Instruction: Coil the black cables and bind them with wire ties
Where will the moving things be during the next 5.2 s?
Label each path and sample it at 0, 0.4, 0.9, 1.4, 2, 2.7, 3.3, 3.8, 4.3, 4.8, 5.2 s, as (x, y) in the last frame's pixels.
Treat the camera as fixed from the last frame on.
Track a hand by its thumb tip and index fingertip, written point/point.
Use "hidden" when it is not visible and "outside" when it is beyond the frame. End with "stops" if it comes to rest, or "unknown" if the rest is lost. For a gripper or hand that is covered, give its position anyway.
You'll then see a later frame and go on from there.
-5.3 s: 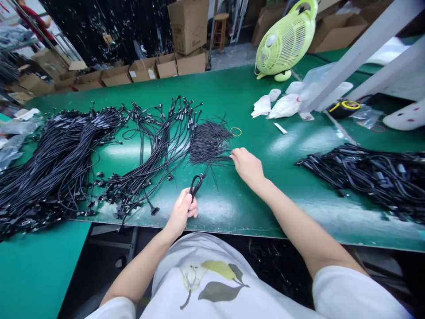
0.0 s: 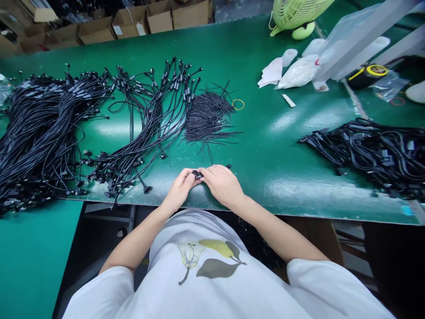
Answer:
black cable: (199, 175) (201, 177) (196, 178) (203, 178) (208, 180) (202, 172) (203, 181) (207, 183) (209, 180) (208, 167) (224, 171)
left hand: (194, 173)/(199, 173) (198, 179)/(200, 172) (195, 176)/(199, 168) (196, 178)/(197, 162) (201, 180)/(205, 171) (212, 178)/(203, 159) (209, 179)/(210, 177) (204, 181)/(210, 187) (204, 186)/(210, 191) (207, 177)/(205, 186) (219, 174)/(220, 175)
right hand: (201, 179)/(199, 172) (209, 175)/(203, 174) (201, 181)/(197, 173) (205, 185)/(207, 185) (199, 183)/(195, 176) (212, 167)/(204, 165) (211, 172)/(206, 161) (213, 166)/(210, 170) (213, 163)/(208, 162) (212, 173)/(207, 160) (216, 166)/(209, 163)

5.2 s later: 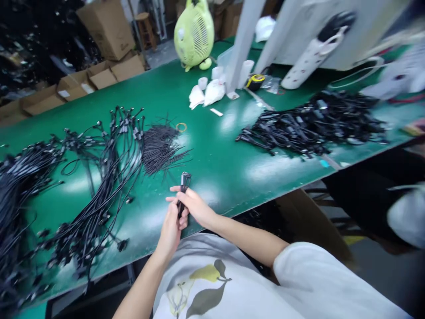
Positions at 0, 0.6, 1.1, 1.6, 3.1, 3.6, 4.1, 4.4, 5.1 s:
black cable: hidden hidden hidden hidden (65, 183) (123, 212) (111, 205) (139, 213) (132, 215)
left hand: (176, 202)/(182, 199) (176, 218)/(180, 214) (90, 225)/(82, 213) (108, 225)/(111, 221) (39, 245)/(68, 234) (88, 237)/(101, 237) (81, 228)/(94, 222) (135, 228)/(146, 222) (115, 217)/(132, 228)
right hand: (173, 194)/(169, 192) (306, 96)/(299, 113) (162, 174)/(160, 175) (111, 191)/(116, 190) (160, 163)/(167, 161) (155, 181)/(162, 174) (164, 218)/(167, 216) (134, 232)/(137, 234) (135, 197)/(144, 206)

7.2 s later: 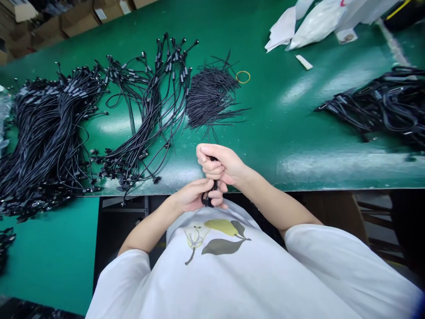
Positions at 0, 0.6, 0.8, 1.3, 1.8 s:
black cable: (212, 183) (173, 153) (172, 155) (207, 164) (207, 164)
left hand: (217, 181)/(224, 191) (172, 143)/(178, 151) (173, 142)/(178, 151) (210, 161)/(214, 166) (209, 166)/(206, 176)
right hand: (196, 148)/(202, 159) (183, 163)/(183, 158) (187, 174)/(181, 176) (205, 129)/(204, 137) (206, 166)/(206, 163)

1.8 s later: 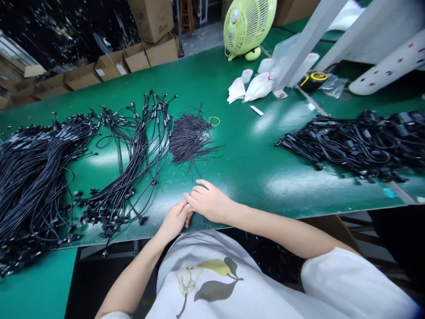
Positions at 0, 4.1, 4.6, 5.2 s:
black cable: (191, 202) (198, 200) (201, 223) (200, 209)
right hand: (190, 205)/(190, 201) (201, 211)/(204, 217) (201, 224)/(204, 230) (205, 215)/(205, 210)

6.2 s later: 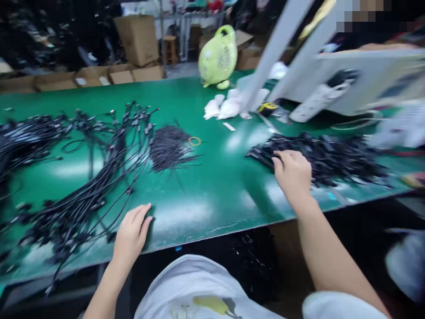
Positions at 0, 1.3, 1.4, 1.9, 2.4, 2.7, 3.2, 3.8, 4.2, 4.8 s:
black cable: hidden (84, 140) (89, 127) (131, 142) (177, 214) (144, 201) (168, 226) (172, 218) (178, 225) (181, 235)
left hand: (150, 217)/(152, 203) (70, 215)/(84, 210) (54, 218)/(75, 213) (11, 208)/(45, 211) (168, 233)/(179, 226) (97, 214)/(111, 204) (170, 228)/(178, 222) (168, 223)/(175, 227) (180, 236)/(182, 245) (182, 225)/(191, 233)
right hand: (274, 161)/(273, 155) (94, 88)/(113, 91) (120, 65)/(136, 67) (213, 150)/(208, 142) (189, 205)/(190, 200) (205, 185)/(201, 185) (172, 230)/(176, 233) (177, 200)/(175, 203) (176, 196)/(169, 202) (167, 198)/(170, 201)

